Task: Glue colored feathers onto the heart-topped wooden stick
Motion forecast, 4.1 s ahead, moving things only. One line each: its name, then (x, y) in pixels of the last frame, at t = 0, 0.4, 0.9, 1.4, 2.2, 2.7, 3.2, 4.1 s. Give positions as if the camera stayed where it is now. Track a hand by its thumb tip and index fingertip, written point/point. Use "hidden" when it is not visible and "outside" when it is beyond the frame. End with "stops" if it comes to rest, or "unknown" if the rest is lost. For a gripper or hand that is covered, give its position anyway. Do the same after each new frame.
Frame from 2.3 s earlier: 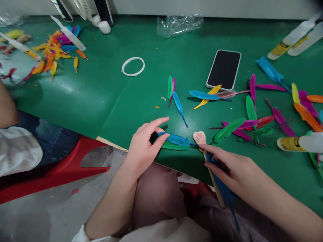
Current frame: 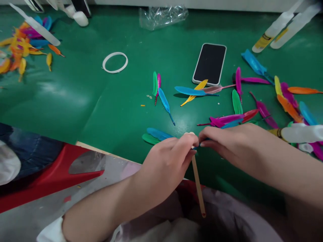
blue feather: (203, 153) (199, 145) (202, 145) (202, 146) (214, 138) (222, 132) (224, 136) (260, 147)
left hand: (191, 152)/(197, 146) (190, 161)/(190, 157) (189, 166)/(195, 154) (190, 165)/(194, 155) (187, 161)/(196, 149) (188, 160)/(196, 148) (177, 147)/(184, 136) (175, 141)/(183, 138)

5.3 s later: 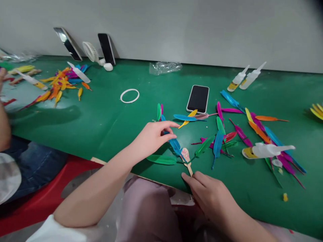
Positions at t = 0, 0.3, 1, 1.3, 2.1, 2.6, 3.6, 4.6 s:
heart-topped wooden stick: (191, 172) (191, 172) (191, 173) (191, 172) (190, 166) (189, 165) stops
blue feather: (175, 143) (190, 141) (199, 143) (200, 143) (198, 134) (194, 138) (200, 145) (200, 144)
left hand: (177, 135)/(180, 128) (196, 135)/(202, 124) (207, 137)/(214, 128) (208, 138)/(215, 130) (203, 132)/(209, 122) (199, 136)/(203, 127) (205, 143)/(211, 128) (205, 141)/(210, 130)
right hand: (194, 184)/(182, 176) (194, 186)/(182, 175) (194, 185)/(184, 175) (193, 184)/(183, 174) (194, 180)/(185, 162) stops

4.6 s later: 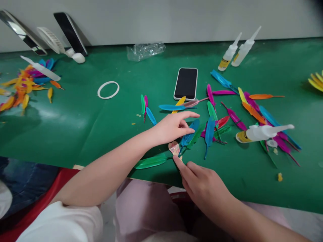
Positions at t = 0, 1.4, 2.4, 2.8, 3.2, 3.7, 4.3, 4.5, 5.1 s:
heart-topped wooden stick: (180, 157) (187, 173) (190, 177) stops
left hand: (195, 132)/(200, 117) (193, 130)/(199, 115) (174, 161)/(179, 156) (176, 162)/(179, 159) (175, 164)/(179, 159) (175, 164)/(181, 158) (176, 165)/(181, 158) (176, 165)/(181, 158) (168, 165)/(173, 158)
right hand: (187, 174)/(175, 158) (184, 166)/(179, 154) (185, 154)/(181, 153) (185, 154)/(182, 155) (192, 156)/(183, 152) (198, 132)/(200, 116) (191, 130)/(193, 117) (190, 129)/(194, 116) (190, 164)/(181, 156)

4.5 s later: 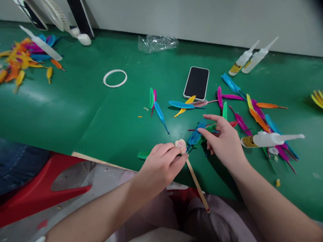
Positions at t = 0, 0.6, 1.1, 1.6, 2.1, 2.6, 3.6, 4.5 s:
heart-topped wooden stick: (194, 176) (193, 175) (193, 176) (185, 154) (184, 160) (185, 165) stops
green feather: (151, 98) (151, 98) (151, 98) (151, 98) (146, 99) (158, 92) (156, 115) (166, 132)
magenta feather: (155, 97) (155, 97) (155, 97) (155, 97) (150, 101) (166, 91) (183, 111) (184, 111)
left hand: (183, 162)/(187, 156) (175, 161)/(180, 155) (177, 162)/(182, 155) (153, 109)/(148, 109) (154, 94)/(152, 97) (160, 83)/(155, 56) (155, 101)/(145, 78) (160, 124)/(166, 108)
right hand: (199, 129)/(203, 116) (196, 162)/(187, 154) (192, 167)/(185, 155) (189, 169)/(181, 157) (187, 166)/(185, 166) (173, 115)/(179, 108) (191, 104)/(186, 109) (194, 129)/(190, 131)

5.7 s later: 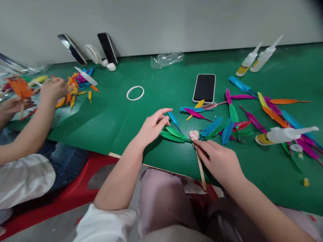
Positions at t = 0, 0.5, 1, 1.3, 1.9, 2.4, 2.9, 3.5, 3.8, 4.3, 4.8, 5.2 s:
heart-topped wooden stick: (200, 161) (199, 162) (198, 162) (197, 165) (199, 149) (199, 145) (197, 156) (198, 162) stops
green feather: (176, 133) (177, 134) (184, 122) (185, 107) stops
green feather: (287, 149) (287, 149) (287, 149) (287, 149) (292, 138) (301, 135) outside (255, 95) (208, 111) (194, 120) (174, 123) (174, 130)
left hand: (169, 119)/(173, 111) (174, 127)/(175, 114) (181, 110)/(181, 96) (182, 105)/(182, 101) (297, 128)/(277, 124) (299, 122)/(284, 120) (299, 72)/(279, 76) (228, 89)/(214, 92) (194, 109)/(184, 111) (184, 114)/(183, 110) (172, 120)/(173, 107) (174, 126)/(178, 114)
right hand: (198, 147)/(194, 141) (198, 149)/(193, 143) (198, 149)/(192, 144) (197, 151)/(193, 152) (193, 169)/(194, 169) (191, 163)/(194, 163) (196, 154)/(185, 146) (245, 119)/(227, 114) (223, 118)/(213, 111) (205, 129)/(201, 134) (203, 132)/(199, 134) (199, 144)/(193, 139)

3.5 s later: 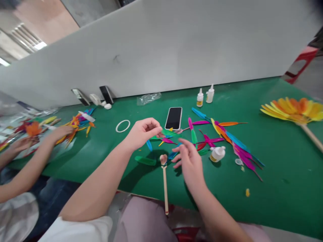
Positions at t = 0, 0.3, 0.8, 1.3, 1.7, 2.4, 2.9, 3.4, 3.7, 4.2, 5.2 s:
green feather: (169, 134) (144, 146) (143, 151) (138, 152) (138, 157) (137, 157) (138, 158) (140, 158) (140, 158) (131, 160) (131, 160)
left hand: (163, 128)/(159, 129) (144, 143)/(142, 143) (141, 146)/(144, 141) (142, 149)/(143, 138) (144, 154)/(148, 143) (139, 143)/(145, 139) (147, 154)/(150, 142) (148, 154)/(151, 143) (149, 154)/(152, 143) (128, 147)/(130, 142) (155, 170)/(161, 164)
right hand: (180, 145)/(178, 141) (169, 145)/(171, 139) (159, 155)/(161, 158) (163, 156)/(164, 158) (163, 167)/(161, 163) (163, 170)/(163, 165) (165, 168)/(163, 161) (167, 170)/(163, 166) (167, 170)/(163, 166) (167, 170)/(164, 167) (172, 167)/(166, 162)

